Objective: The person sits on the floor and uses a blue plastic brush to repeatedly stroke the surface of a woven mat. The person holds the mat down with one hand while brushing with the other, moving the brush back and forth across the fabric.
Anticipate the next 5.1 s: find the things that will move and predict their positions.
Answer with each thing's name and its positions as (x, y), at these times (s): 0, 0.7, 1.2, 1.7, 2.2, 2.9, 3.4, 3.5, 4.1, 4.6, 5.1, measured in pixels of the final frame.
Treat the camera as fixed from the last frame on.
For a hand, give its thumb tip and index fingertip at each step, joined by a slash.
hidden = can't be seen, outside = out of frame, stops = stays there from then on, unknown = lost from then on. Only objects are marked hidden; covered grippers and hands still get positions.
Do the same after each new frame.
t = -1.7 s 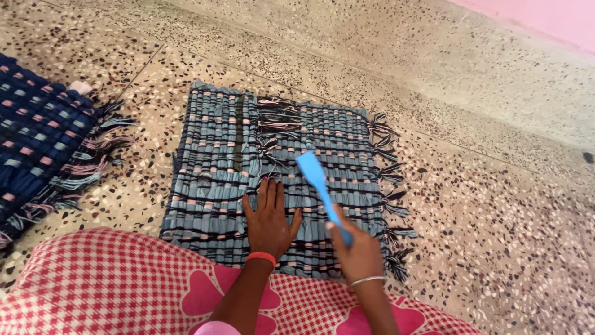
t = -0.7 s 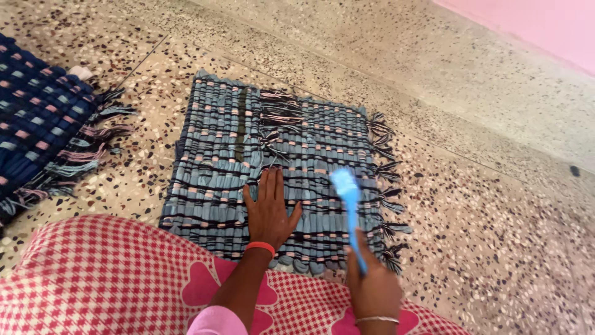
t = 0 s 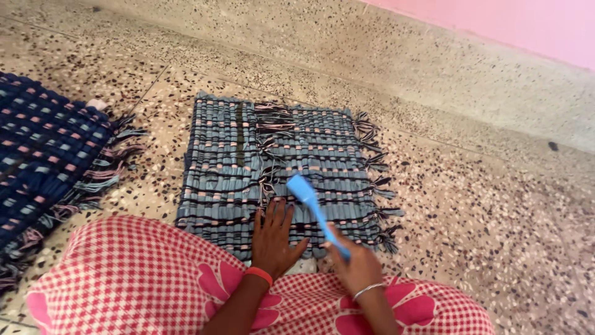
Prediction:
blue plastic brush: (317, 212) (347, 211) (317, 218) (339, 210) (377, 211) (340, 205) (377, 204) (366, 202) (357, 213) (357, 210) (330, 198)
grey-blue woven mat: (277, 175) (277, 172) (278, 166) (277, 164) (275, 156) (278, 151) (291, 163) (310, 175) (332, 192) (299, 181) (315, 178)
left hand: (308, 238)/(290, 205) (306, 231)/(286, 197) (307, 222)/(285, 191) (303, 230)/(277, 191) (295, 222)/(275, 181) (287, 202)/(250, 166) (296, 219)/(272, 181) (306, 233)/(285, 191) (260, 198)/(261, 183) (287, 220)/(272, 190) (311, 213)/(311, 205)
right hand: (332, 244)/(335, 226) (352, 239)/(357, 227) (329, 247)/(334, 232) (341, 241)/(346, 226) (370, 236)/(377, 224) (343, 237)/(349, 222) (372, 229)/(385, 215) (366, 228)/(375, 213) (355, 234)/(363, 220) (356, 232)/(366, 219) (324, 240)/(336, 220)

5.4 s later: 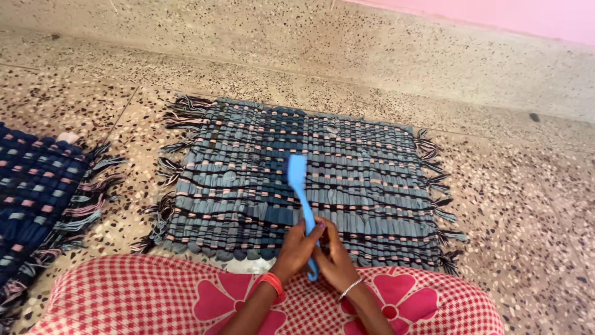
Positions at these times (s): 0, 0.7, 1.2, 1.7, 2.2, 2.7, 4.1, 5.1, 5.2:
blue plastic brush: (306, 207) (282, 212) (292, 197) (254, 186) (266, 189) (226, 186) (263, 177) (296, 159) (272, 152)
left hand: (322, 224)/(322, 231) (296, 229)/(298, 231) (298, 213)/(299, 216) (258, 199)/(255, 198) (266, 202)/(260, 199) (235, 193)/(231, 200) (267, 192)/(257, 180) (296, 179)/(291, 161) (274, 168)/(268, 153)
right hand: (313, 244)/(317, 217) (308, 246)/(307, 234) (339, 213)/(353, 199) (328, 224)/(347, 201) (327, 224)/(346, 202) (330, 225)/(347, 202) (347, 217)/(364, 208) (346, 216)/(370, 208) (348, 217)/(371, 208)

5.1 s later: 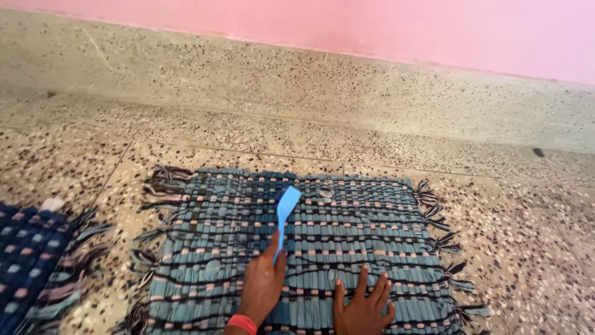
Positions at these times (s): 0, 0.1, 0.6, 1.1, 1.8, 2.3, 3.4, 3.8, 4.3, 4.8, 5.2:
blue plastic brush: (282, 228) (255, 220) (262, 218) (257, 214) (266, 214) (225, 213) (210, 206) (228, 206) (256, 209) (213, 202) (175, 194)
left hand: (283, 252)/(277, 230) (258, 238)/(251, 220) (263, 234)/(257, 222) (260, 227)/(253, 215) (270, 234)/(262, 216) (231, 221)/(218, 211) (214, 216)/(204, 206) (229, 220)/(220, 206) (254, 225)/(253, 211) (217, 215)/(209, 206) (176, 200)/(168, 190)
right hand: (341, 282)/(366, 271) (342, 282)/(367, 270) (343, 279)/(367, 269) (338, 282)/(363, 270) (300, 273)/(311, 261) (300, 266)/(304, 242) stops

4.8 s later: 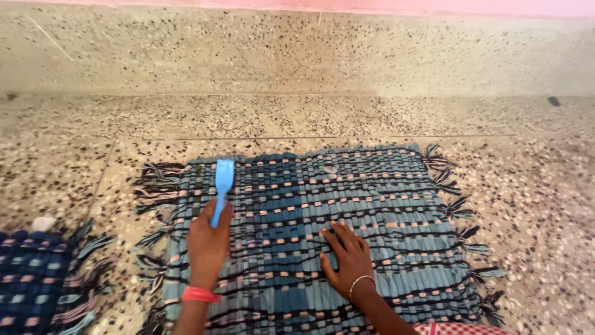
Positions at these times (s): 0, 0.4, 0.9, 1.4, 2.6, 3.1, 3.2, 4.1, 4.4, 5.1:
blue plastic brush: (221, 198) (178, 194) (142, 210) (157, 199) (139, 233) (140, 243) (128, 246) (154, 196) (252, 196) (245, 203)
left hand: (228, 213)/(217, 203) (181, 201)/(171, 191) (153, 211)/(144, 204) (160, 213)/(150, 201) (139, 243)/(131, 233) (135, 253)/(135, 245) (129, 253)/(121, 248) (181, 212)/(158, 199) (250, 210)/(242, 193) (248, 215)/(242, 196)

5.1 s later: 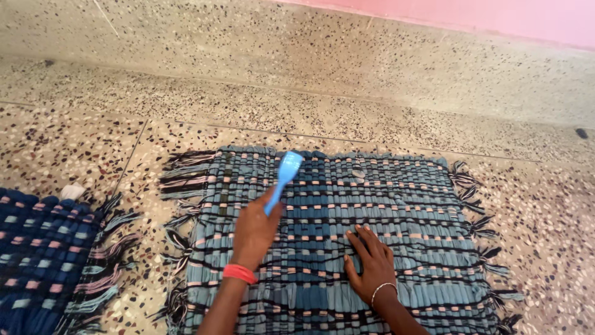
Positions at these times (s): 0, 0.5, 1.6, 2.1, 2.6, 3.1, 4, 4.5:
blue plastic brush: (279, 190) (203, 183) (182, 171) (151, 178) (136, 194) (246, 198) (187, 209) (240, 225)
left hand: (282, 203)/(277, 183) (209, 191)/(202, 183) (188, 183)/(182, 172) (167, 190)/(146, 180) (160, 204)/(146, 203) (245, 209)/(236, 199) (202, 221)/(185, 207) (237, 243)/(229, 227)

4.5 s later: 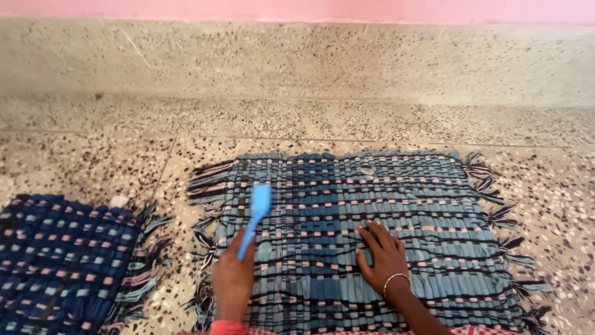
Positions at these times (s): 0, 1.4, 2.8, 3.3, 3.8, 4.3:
blue plastic brush: (252, 226) (327, 230) (356, 235) (346, 235) (330, 239) (390, 226)
left hand: (250, 243)/(242, 229) (330, 249)/(321, 232) (358, 262)/(358, 255) (317, 256)/(303, 241) (317, 269)/(297, 250) (320, 262)/(295, 242)
right hand: (360, 251)/(361, 229) (359, 248)/(360, 226) (373, 258)/(360, 251) (350, 269)/(343, 273) (334, 265)/(329, 256) (352, 228)/(351, 218)

